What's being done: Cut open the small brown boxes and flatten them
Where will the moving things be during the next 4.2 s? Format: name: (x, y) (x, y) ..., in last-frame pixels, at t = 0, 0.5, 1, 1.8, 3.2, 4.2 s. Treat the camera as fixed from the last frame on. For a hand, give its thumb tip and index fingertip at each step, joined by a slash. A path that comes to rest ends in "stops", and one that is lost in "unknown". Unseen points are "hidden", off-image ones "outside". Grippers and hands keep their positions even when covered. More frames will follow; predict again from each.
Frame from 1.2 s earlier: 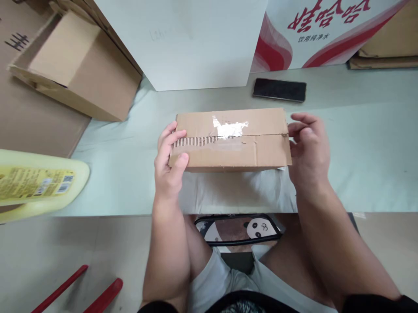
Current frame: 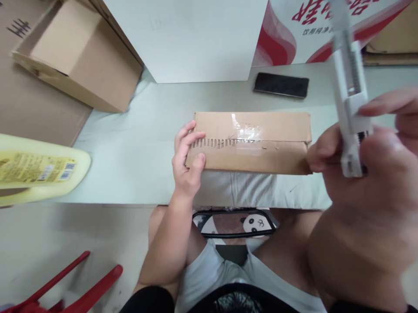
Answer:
small brown cardboard box with torn tape strip: (250, 143) (248, 142) (248, 142) (246, 141) (249, 141) (231, 159)
white utility knife: hidden (324, 153) (318, 151) (299, 156) (398, 98) (297, 121)
left hand: (205, 157)/(205, 135) (204, 157)/(205, 134) (205, 157)/(205, 134) (205, 157)/(205, 134) (201, 154)/(198, 130) (172, 144)/(170, 146)

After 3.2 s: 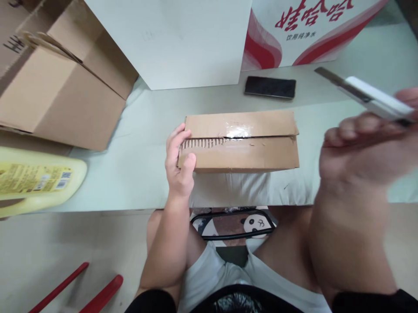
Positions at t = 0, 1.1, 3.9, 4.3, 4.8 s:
small brown cardboard box with torn tape strip: (240, 142) (226, 160) (220, 145) (222, 143) (218, 133)
white utility knife: (369, 96) (285, 121) (288, 118) stops
left hand: (193, 157)/(190, 133) (165, 148)/(164, 150) (184, 189)/(169, 159) (185, 190)/(170, 160) (179, 180)/(156, 159)
right hand: outside/(384, 112) (274, 130)/(275, 116) (303, 162)/(255, 145) (295, 147)/(251, 147) (350, 124)/(295, 116)

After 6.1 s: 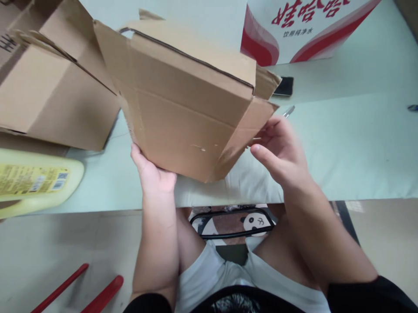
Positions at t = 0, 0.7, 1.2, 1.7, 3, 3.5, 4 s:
small brown cardboard box with torn tape strip: (186, 104) (191, 104) (199, 104) (202, 110) (208, 119) (207, 117) (199, 137)
left hand: (129, 137)/(151, 129) (126, 139)/(148, 127) (131, 142)/(143, 125) (148, 152)/(153, 127) (183, 150)/(151, 125) (183, 155)/(141, 122) (142, 148)/(167, 133)
right hand: (251, 145)/(247, 127) (284, 141)/(260, 133) (267, 131)/(269, 99) (271, 118)/(265, 104) (286, 116)/(286, 109) (251, 139)/(260, 101) (247, 152)/(228, 138)

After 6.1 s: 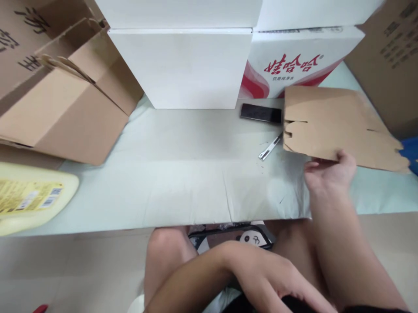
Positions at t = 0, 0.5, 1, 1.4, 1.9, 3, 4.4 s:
small brown cardboard box with torn tape strip: (340, 126) (336, 110) (332, 93) stops
small brown cardboard box with clear tape: (64, 117) (64, 117) (64, 117) (64, 117) (64, 117) (226, 160) (241, 163)
left hand: outside outside outside/(315, 300) (169, 171)/(172, 168) (77, 159)/(41, 146) (164, 142)/(171, 151) (166, 177)/(207, 156)

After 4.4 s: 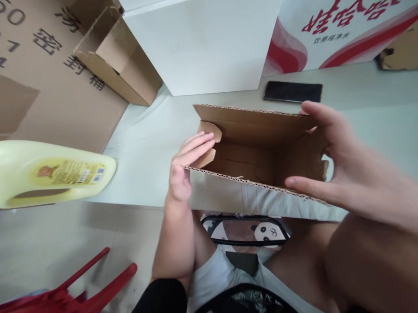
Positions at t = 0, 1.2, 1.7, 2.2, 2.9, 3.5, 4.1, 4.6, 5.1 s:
small brown cardboard box with clear tape: (258, 152) (246, 151) (248, 151) (216, 113) (250, 138) (233, 145) (233, 144) (243, 146) (262, 151)
white utility knife: (298, 132) (298, 132) (298, 132) (298, 132) (298, 132) (298, 132) (289, 146) (362, 102) (347, 126)
left hand: (171, 165)/(216, 144) (198, 150)/(184, 128) (200, 148)/(209, 140) (166, 146)/(171, 138) (268, 228)/(275, 231) (197, 156)/(200, 144) (196, 155)/(200, 144) (209, 160)/(212, 146) (231, 167)/(234, 150)
right hand: (284, 191)/(299, 104) (297, 177)/(297, 118) (285, 148)/(283, 135) (263, 146)/(248, 134) (290, 143)/(284, 137) (280, 143)/(270, 139) (282, 149)/(284, 145) (362, 115)/(397, 82) (401, 117)/(414, 86)

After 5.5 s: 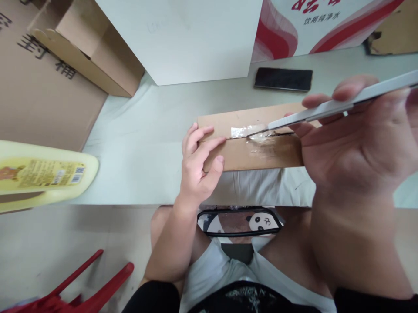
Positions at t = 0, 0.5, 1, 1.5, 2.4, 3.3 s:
white utility knife: (336, 106) (338, 105) (335, 105) (345, 104) (346, 105) (348, 107)
right hand: (381, 93)/(407, 59) (354, 100)/(380, 79) (343, 108)/(395, 73) unknown

